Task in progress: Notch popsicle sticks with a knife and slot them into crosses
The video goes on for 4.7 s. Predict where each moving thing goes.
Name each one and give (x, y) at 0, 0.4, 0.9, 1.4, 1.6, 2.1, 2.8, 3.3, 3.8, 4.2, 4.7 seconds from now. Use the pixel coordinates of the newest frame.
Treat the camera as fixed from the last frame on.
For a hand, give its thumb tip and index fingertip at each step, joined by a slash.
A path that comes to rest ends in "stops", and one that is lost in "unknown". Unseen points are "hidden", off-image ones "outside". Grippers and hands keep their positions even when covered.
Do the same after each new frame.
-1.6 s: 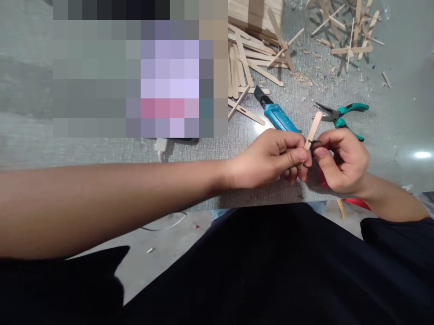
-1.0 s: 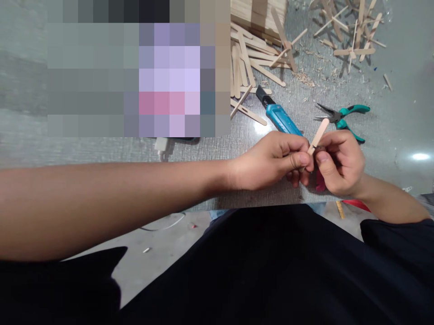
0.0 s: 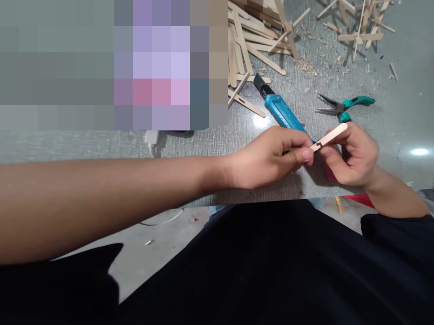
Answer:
notched popsicle stick: (317, 145) (321, 150) (323, 154) (319, 149) (318, 148) (318, 151) (319, 153) (316, 146) (319, 159) (315, 167) (316, 163)
left hand: (337, 162)/(301, 169) (335, 160)/(305, 168) (342, 167)/(305, 174) (341, 166)/(302, 174) (326, 163)/(299, 173) (315, 163)/(297, 173) (314, 161)/(302, 172) (310, 150)/(298, 165) (317, 164)/(301, 174) (306, 172)/(297, 180) (309, 170)/(299, 181)
right hand: (319, 152)/(319, 154) (323, 155)/(326, 155) (321, 159)/(324, 162) (319, 156)/(320, 155) (318, 155)/(323, 155) (316, 158)/(322, 157) (319, 160)/(319, 160) (323, 155)/(325, 156) (323, 156)/(320, 163) (319, 162)/(320, 171) (313, 166)/(325, 171)

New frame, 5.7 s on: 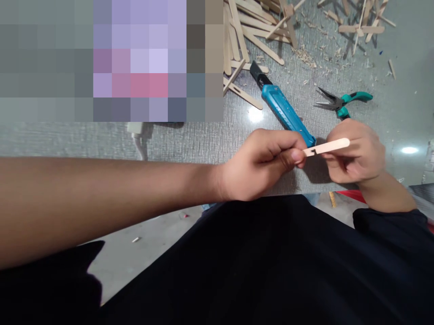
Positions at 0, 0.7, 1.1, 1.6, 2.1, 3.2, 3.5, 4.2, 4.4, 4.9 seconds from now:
notched popsicle stick: (313, 151) (317, 156) (317, 160) (316, 165) (310, 156) (306, 129) (315, 172) (310, 185) (302, 153) (298, 131)
two-stick cross with slot: (234, 86) (234, 86) (234, 86) (234, 86) (234, 86) (234, 86) (234, 86) (241, 81) (320, 52) (344, 111)
assembled popsicle stick cross: (288, 13) (288, 13) (288, 13) (288, 13) (288, 13) (332, 59) (330, 67) (336, 58) stops
small pink craft knife: hidden hidden hidden hidden (337, 122) (345, 144) stops
left hand: (320, 155)/(297, 170) (309, 162)/(296, 172) (309, 164)/(292, 173) (312, 169)/(291, 175) (308, 162)/(297, 170) (299, 137)/(297, 137) (304, 172)/(311, 174) (298, 190)/(298, 187) (297, 160)/(292, 157) (298, 133)/(289, 140)
right hand: (315, 157)/(320, 155) (318, 164)/(322, 164) (313, 169)/(313, 161) (316, 165)/(316, 171) (312, 121)/(314, 123) (357, 47)/(346, 62) (340, 76)/(339, 69) (252, 88)/(255, 95) (293, 65)/(304, 80) (334, 132)/(325, 135)

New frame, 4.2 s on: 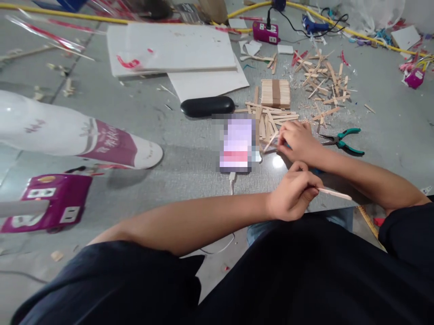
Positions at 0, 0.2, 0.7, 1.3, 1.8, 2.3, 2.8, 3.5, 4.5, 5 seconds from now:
notched popsicle stick: (324, 190) (315, 172) (309, 159) (311, 159) (313, 160) (313, 165) (316, 167) (315, 163) (317, 173) (316, 169)
two-stick cross with slot: (273, 142) (308, 124) (323, 144) (318, 149) (314, 152) (315, 155) (316, 159) (316, 158) (317, 167) (318, 163)
left hand: (316, 194)/(317, 195) (311, 175)/(309, 177) (308, 160)/(306, 167) (306, 161)/(305, 168) (311, 162)/(305, 170) (314, 169)/(310, 175) (320, 173)/(311, 179) (319, 164)/(310, 178) (325, 179)/(311, 193) (326, 176)/(310, 189)
right hand: (278, 143)/(281, 146) (298, 130)/(306, 133) (326, 155)/(325, 158) (322, 160)/(322, 163) (316, 164)/(319, 167) (316, 171)/(316, 173) (315, 175)/(315, 175) (313, 163)/(320, 155) (319, 170)/(316, 169) (321, 164)/(316, 165)

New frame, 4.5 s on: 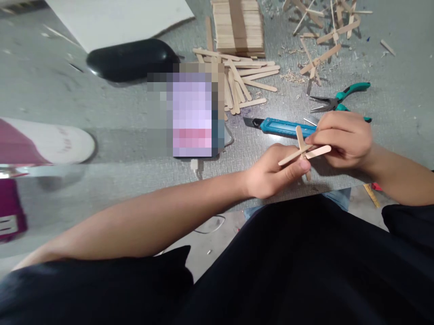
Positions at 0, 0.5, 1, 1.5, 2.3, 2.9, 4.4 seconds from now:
notched popsicle stick: (306, 155) (303, 151) (296, 156) (294, 131) (293, 145) (293, 138) (295, 139)
two-stick cross with slot: (302, 151) (303, 146) (331, 133) (301, 150) (304, 164) (311, 164) (310, 154)
left hand: (316, 166)/(299, 180) (315, 164)/(297, 176) (304, 164)/(280, 173) (296, 117)/(279, 160) (329, 148)/(290, 162) (328, 140)/(292, 155) (308, 134)/(284, 154)
right hand: (310, 151)/(305, 148) (311, 142)/(304, 145) (324, 139)/(324, 139) (303, 155)/(304, 161) (311, 161)/(310, 169) (316, 164)/(312, 166) (294, 198)/(311, 164)

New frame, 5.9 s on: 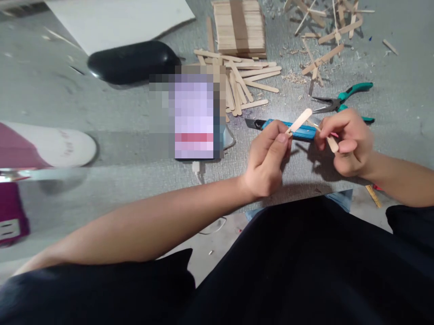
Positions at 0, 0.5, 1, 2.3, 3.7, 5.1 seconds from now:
notched popsicle stick: (290, 132) (305, 144) (305, 144) (307, 144) (314, 141) (311, 140)
two-stick cross with slot: (327, 136) (329, 130) (316, 140) (305, 147) (308, 145) (311, 141)
left hand: (289, 133)/(283, 153) (304, 145)/(295, 161) (303, 148)/(294, 160) (304, 153)/(303, 166) (308, 150)/(308, 158) (309, 153)/(304, 166)
right hand: (342, 156)/(323, 138) (350, 144)/(329, 121) (320, 164)/(312, 128) (307, 151)/(318, 168) (304, 152)/(311, 166) (308, 148)/(319, 158)

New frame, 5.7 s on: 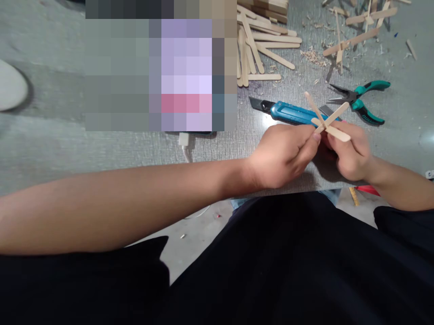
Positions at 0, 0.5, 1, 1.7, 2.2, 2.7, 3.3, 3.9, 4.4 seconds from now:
notched popsicle stick: (323, 125) (325, 125) (324, 124) (324, 134) (319, 136) (323, 135) (328, 131) (319, 140) (321, 143)
two-stick cross with slot: (324, 126) (325, 127) (325, 127) (324, 137) (319, 139) (323, 138) (328, 135) (320, 141) (321, 147)
left hand: (322, 135)/(304, 157) (321, 135)/(322, 158) (322, 135)/(312, 159) (317, 144)/(313, 155) (320, 144)/(311, 159) (320, 143)/(311, 159) (321, 141)/(326, 117) (320, 125)/(307, 137) (323, 144)/(312, 147)
right hand: (326, 130)/(334, 154) (326, 130)/(331, 156) (324, 135)/(330, 154) (328, 147)/(318, 153) (317, 151)/(304, 147) unknown

